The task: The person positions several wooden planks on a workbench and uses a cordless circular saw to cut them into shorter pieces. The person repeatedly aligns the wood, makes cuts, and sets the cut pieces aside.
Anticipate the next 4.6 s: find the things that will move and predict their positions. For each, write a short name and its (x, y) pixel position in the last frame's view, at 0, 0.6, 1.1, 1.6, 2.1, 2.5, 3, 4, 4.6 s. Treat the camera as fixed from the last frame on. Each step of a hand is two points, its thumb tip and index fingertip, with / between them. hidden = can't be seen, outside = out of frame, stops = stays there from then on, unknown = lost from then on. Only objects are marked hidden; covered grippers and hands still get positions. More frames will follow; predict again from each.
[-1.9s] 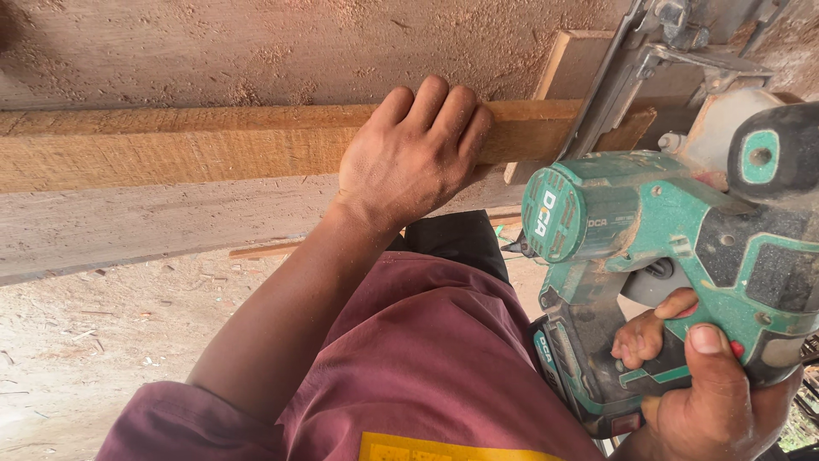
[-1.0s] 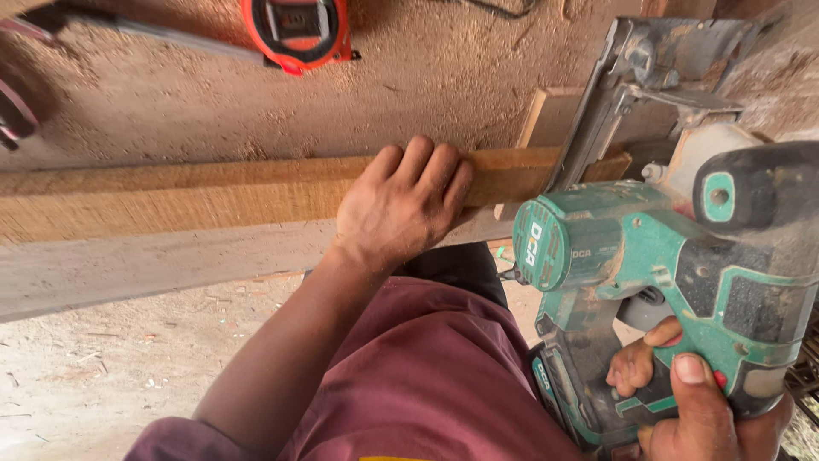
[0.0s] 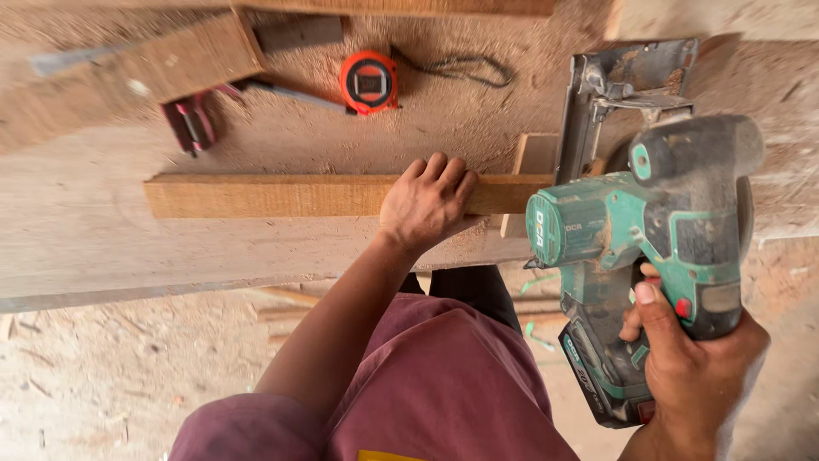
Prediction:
green cordless circular saw: (646, 230) (700, 265) (757, 226) (709, 165) (705, 154) (702, 163) (670, 143) (671, 206) (671, 206)
long golden-brown plank: (358, 196) (372, 175) (386, 166) (386, 166) (351, 147) (347, 155) outside (677, 59) outside
short golden-brown offcut: (605, 199) (605, 199) (607, 143) (497, 91) (509, 94) stops
left hand: (476, 220)/(468, 179) (457, 181)/(436, 134) (529, 124)/(544, 103) (383, 76)/(391, 20) (362, 92)/(309, 137) (300, 111)/(306, 87) (360, 75)/(326, 63) (597, 93)/(623, 17) (563, 2)/outside
right hand: (645, 285)/(651, 271) (717, 303)/(713, 289) (751, 250)/(748, 239) (705, 181)/(705, 175) (709, 181)/(703, 177) (697, 192)/(696, 189) (654, 209)/(657, 171) (687, 138)/(784, 44) outside

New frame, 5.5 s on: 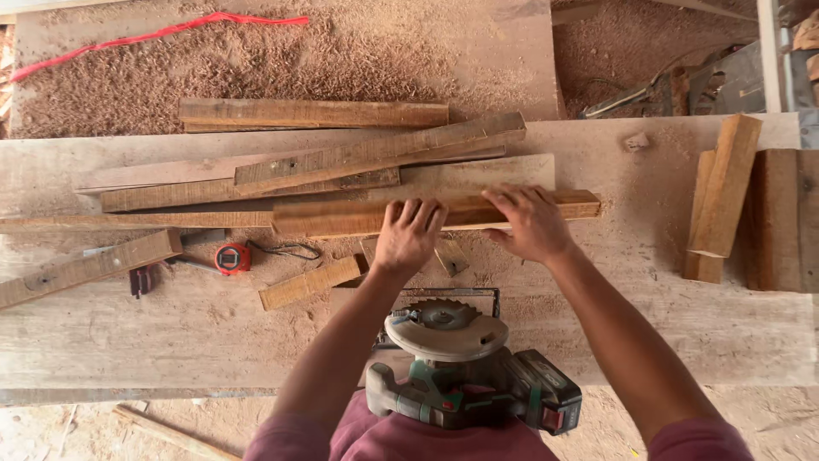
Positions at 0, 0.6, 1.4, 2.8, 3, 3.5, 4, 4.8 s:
long golden-brown plank: (438, 220) (449, 216) (478, 221) (460, 223) (462, 223) (496, 232) (554, 276) (545, 268)
brown plank with white mark: (435, 207) (450, 207) (477, 208) hidden hidden hidden hidden hidden
weathered plank with nail holes: (381, 152) (381, 152) (405, 146) (459, 208) (462, 208) (499, 222) (557, 265) (541, 252)
left hand: (425, 230)/(437, 204) (419, 226)/(424, 197) (355, 243)/(304, 214) (313, 202)/(319, 233) (313, 204)/(310, 241) (342, 192)/(343, 216) (465, 173)/(447, 187) (514, 231)/(494, 254)
right hand: (486, 231)/(491, 192) (504, 224)/(506, 187) (470, 168)/(469, 126) (621, 156)/(597, 173) (633, 161)/(603, 175) (658, 219)/(644, 213) (691, 346)/(689, 344) (567, 304)/(571, 259)

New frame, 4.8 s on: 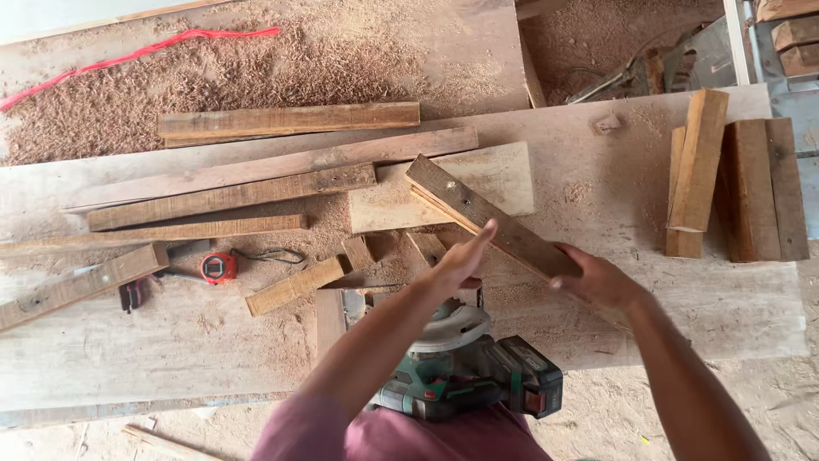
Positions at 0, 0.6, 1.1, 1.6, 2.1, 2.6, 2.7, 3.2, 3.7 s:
long golden-brown plank: (512, 257) (559, 243) (599, 231) (463, 144) stops
brown plank with white mark: hidden hidden (609, 233) (609, 219) (608, 205) (607, 191) stops
weathered plank with nail holes: (518, 243) (547, 262) (623, 222) (625, 211) (628, 199) (631, 186) stops
orange-brown plank: (289, 120) (289, 120) (289, 120) (289, 120) (274, 120) (305, 150) (326, 163) (351, 177) (346, 184)
brown wooden plank: (289, 134) (289, 134) (289, 134) (289, 134) (277, 132) (317, 196) (327, 199) (359, 215) (347, 204)
left hand: (491, 225)/(477, 249) (566, 251)/(506, 237) (596, 261)/(586, 262) (347, 337)/(345, 353) (341, 275)/(345, 282) (352, 190)/(363, 199) (363, 186)/(360, 209) (372, 220)/(392, 212) (376, 198)/(386, 195)
right hand: (547, 293)/(552, 249) (544, 296)/(552, 256) (599, 229)/(629, 210) (366, 138)/(356, 82) (380, 132)/(388, 102) (424, 213)/(421, 188) (434, 216)/(436, 187) (419, 217)/(422, 197) (397, 226)/(401, 215)

